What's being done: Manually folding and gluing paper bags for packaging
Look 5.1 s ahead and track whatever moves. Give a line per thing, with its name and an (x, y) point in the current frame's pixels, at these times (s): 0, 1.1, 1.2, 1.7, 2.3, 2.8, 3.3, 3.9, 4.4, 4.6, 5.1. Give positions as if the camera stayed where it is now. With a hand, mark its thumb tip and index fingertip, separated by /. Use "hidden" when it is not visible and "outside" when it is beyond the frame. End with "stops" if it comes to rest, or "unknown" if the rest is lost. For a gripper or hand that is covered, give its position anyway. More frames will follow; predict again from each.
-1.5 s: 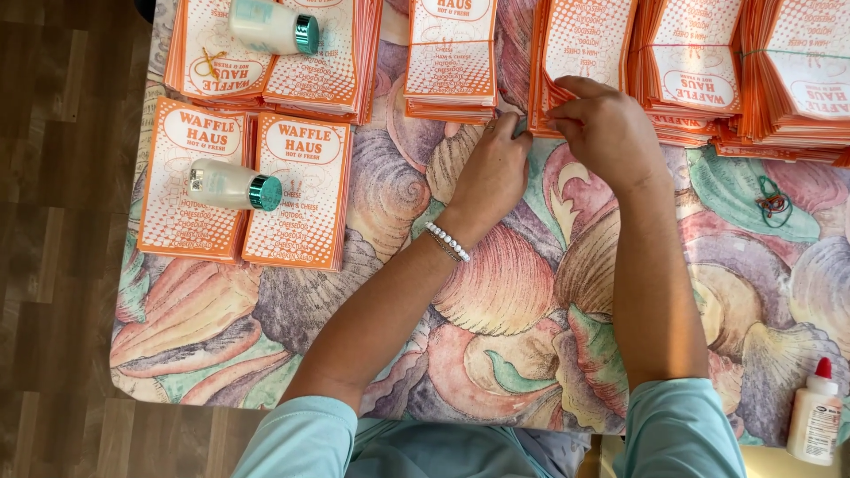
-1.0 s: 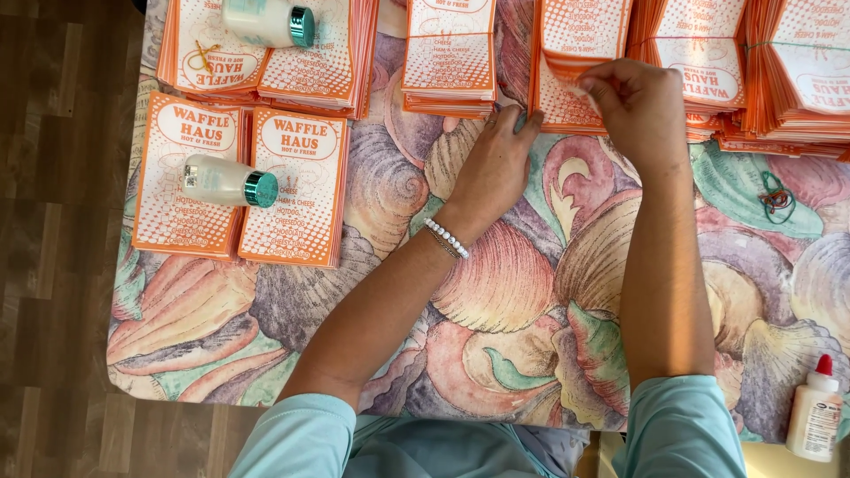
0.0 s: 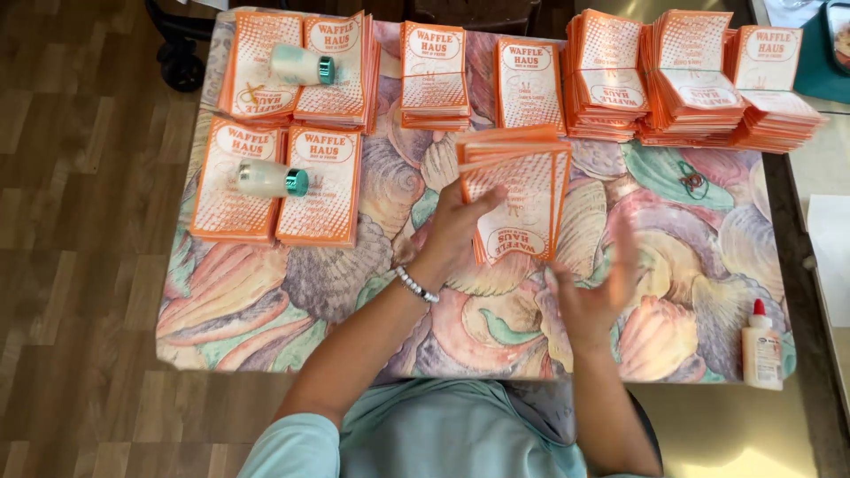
small stack of orange and white paper bags: (515, 199) (510, 281) (508, 285) (479, 279) (527, 198) (522, 190) stops
Waffle Haus paper bag: hidden hidden hidden hidden hidden hidden hidden hidden (530, 210) (570, 285) (542, 373)
left hand: (510, 188)/(504, 179) (455, 266)/(472, 256) (450, 264)/(468, 261) (471, 275)/(468, 258) (506, 173)/(490, 130) (483, 225)/(502, 133) (488, 225)/(501, 132) (487, 225)/(499, 129) (487, 232)/(489, 130) (472, 276)/(490, 174) (508, 315)/(521, 309)
right hand: (540, 269)/(595, 223) (532, 293)/(548, 256) (532, 295)/(562, 252) (497, 265)/(505, 261) (530, 154)/(537, 165) (523, 163)/(524, 140) (515, 226)/(521, 192) (525, 209)/(518, 209) (593, 195)/(588, 200) (611, 295)/(616, 298) (558, 378)/(574, 383)

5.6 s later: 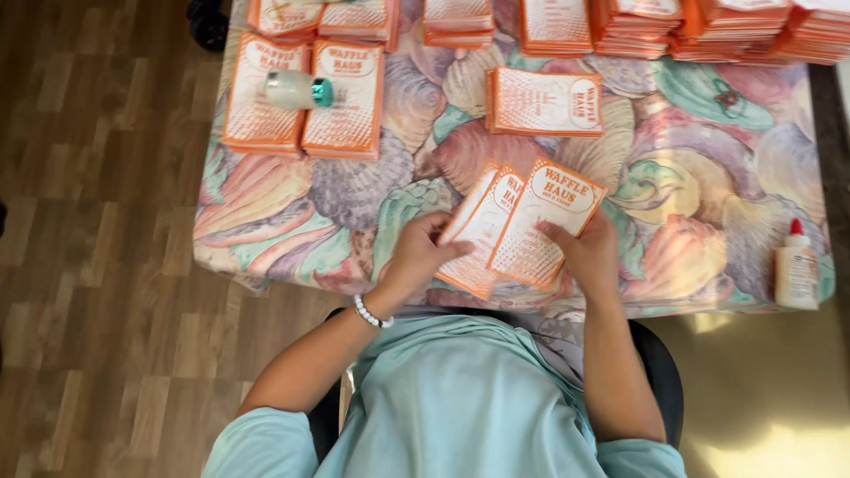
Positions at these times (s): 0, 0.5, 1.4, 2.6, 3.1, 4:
Waffle Haus paper bag: (494, 219) (469, 211) (677, 223) (655, 221) stops
Waffle Haus paper bag: (546, 224) (537, 208) stops
Waffle Haus paper bag: (469, 239) (423, 204) (462, 210) (498, 211) stops
Waffle Haus paper bag: hidden hidden hidden (554, 95) (418, 193) (419, 211)
left hand: (475, 247)/(464, 230) (435, 236)/(419, 222) (499, 260)/(516, 227) (422, 228)/(422, 197) (357, 150)/(358, 140) (391, 229)/(394, 205)
right hand: (538, 229)/(565, 204) (482, 231)/(530, 190) (622, 235)/(657, 208) (538, 125)/(530, 121) (442, 216)/(434, 222) (547, 127)/(542, 123)

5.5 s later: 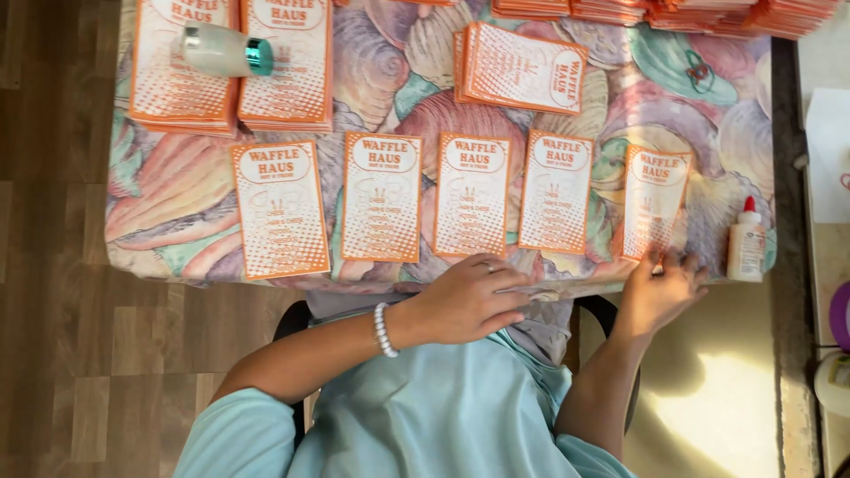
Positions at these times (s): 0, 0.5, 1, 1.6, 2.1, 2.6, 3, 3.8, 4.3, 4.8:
Waffle Haus paper bag: (656, 204) (582, 170) (587, 195) (619, 195) (620, 188) stops
white glue bottle with red cap: (746, 246) (746, 246) (746, 246) (746, 246) (752, 236) (690, 236) (629, 236) (613, 232) (629, 236) (666, 242)
left hand: (522, 315)/(526, 301) (585, 213)/(564, 186) (566, 208)/(569, 165) (538, 240)/(563, 221) (541, 257)/(552, 238) (536, 256)/(549, 242) stops
right hand: (656, 252)/(669, 249) (596, 221)/(609, 229) (597, 232)/(602, 227) (646, 239)/(661, 234) (735, 250)/(766, 228) unknown

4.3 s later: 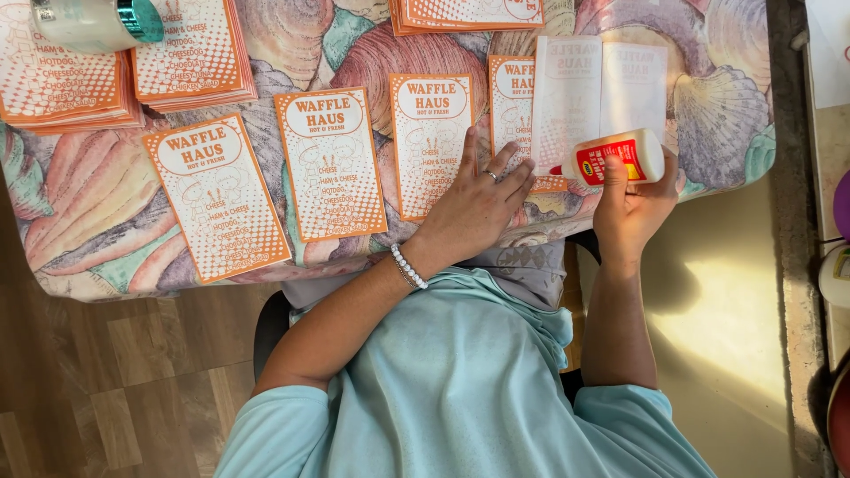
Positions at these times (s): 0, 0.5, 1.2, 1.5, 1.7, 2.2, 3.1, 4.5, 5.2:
Waffle Haus paper bag: (600, 104) (600, 104) (600, 104) (600, 104) (600, 104) (600, 104) (600, 104) (600, 104) (589, 150)
white glue bottle with red cap: (615, 159) (657, 160) (726, 161) (745, 162) (778, 174) (600, 139) (602, 15) (759, 117) (759, 117)
left hand: (516, 201)/(533, 177) (512, 202)/(531, 177) (513, 204)/(530, 176) (511, 203)/(529, 174) (513, 204)/(528, 176) (510, 199)/(525, 174) (514, 197)/(527, 168) (545, 108)/(543, 109) (585, 96)/(636, 43)
right hand: (614, 155)/(640, 146) (660, 153)/(681, 150) (735, 152)/(745, 161) (756, 154)/(765, 162) (780, 163)/(794, 164) (600, 130)/(620, 119) (603, 5)/(620, 16) (707, 168)/(725, 169) (676, 205)/(684, 197)

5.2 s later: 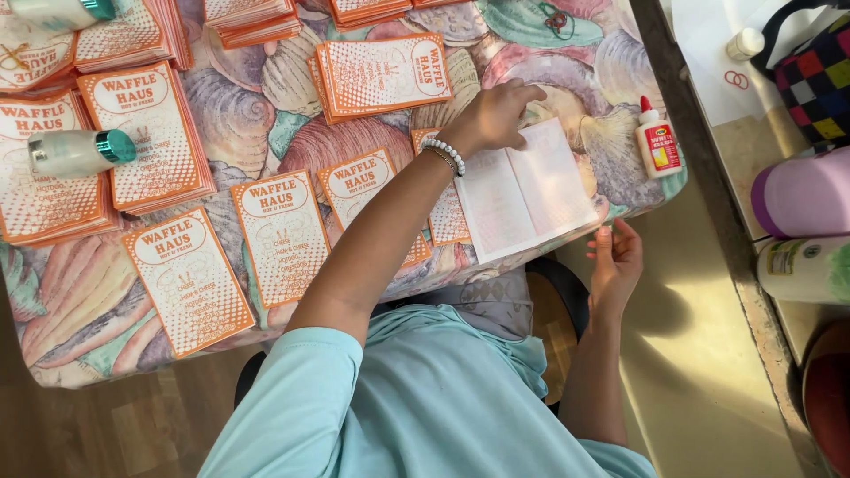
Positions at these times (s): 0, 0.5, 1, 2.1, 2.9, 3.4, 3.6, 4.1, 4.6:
Waffle Haus paper bag: (523, 190) (529, 195) (568, 211) (502, 202) (470, 248) (461, 243) (439, 246) (408, 214) (455, 220)
left hand: (510, 146)/(541, 98) (517, 159)/(545, 114) (517, 163)/(561, 65) (471, 213)/(463, 156) (433, 211)/(437, 204) (409, 217)/(411, 211) (403, 217)/(409, 211) (312, 200)/(312, 191) (364, 215)/(363, 173)
right hand: (605, 229)/(613, 220) (615, 229)/(607, 225) (676, 211)/(621, 178) (534, 196)/(628, 107) (496, 207)/(595, 113) (512, 202)/(605, 107) (493, 218)/(550, 146) (592, 176)/(574, 153) (508, 206)/(562, 136)

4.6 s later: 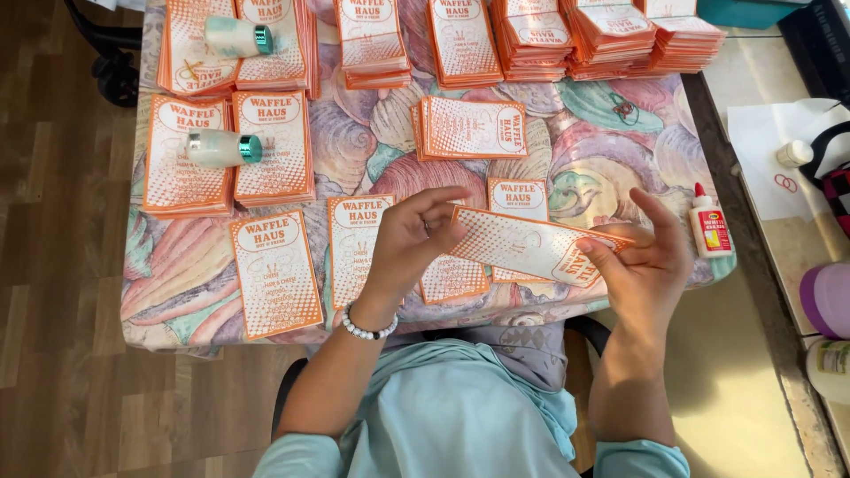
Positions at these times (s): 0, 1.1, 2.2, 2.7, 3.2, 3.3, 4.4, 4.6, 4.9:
Waffle Haus paper bag: (534, 248) (543, 269) (511, 265) (514, 267) (517, 254) (526, 255) (474, 226) (483, 253) (497, 249)
left hand: (460, 228)/(461, 195) (477, 237)/(475, 236) (483, 231)/(493, 232) (485, 237)/(495, 238) (444, 221)/(454, 220) (450, 220)/(458, 220) (496, 232)/(529, 248) (472, 230)/(530, 245) (380, 229)/(453, 195)
right hand: (579, 246)/(639, 193) (610, 251)/(695, 199) (510, 235)/(513, 237) (521, 237)/(525, 243) (689, 227)/(685, 211) (626, 268)/(664, 189) (572, 270)/(584, 178) (522, 263)/(550, 197) (528, 253)/(577, 171)

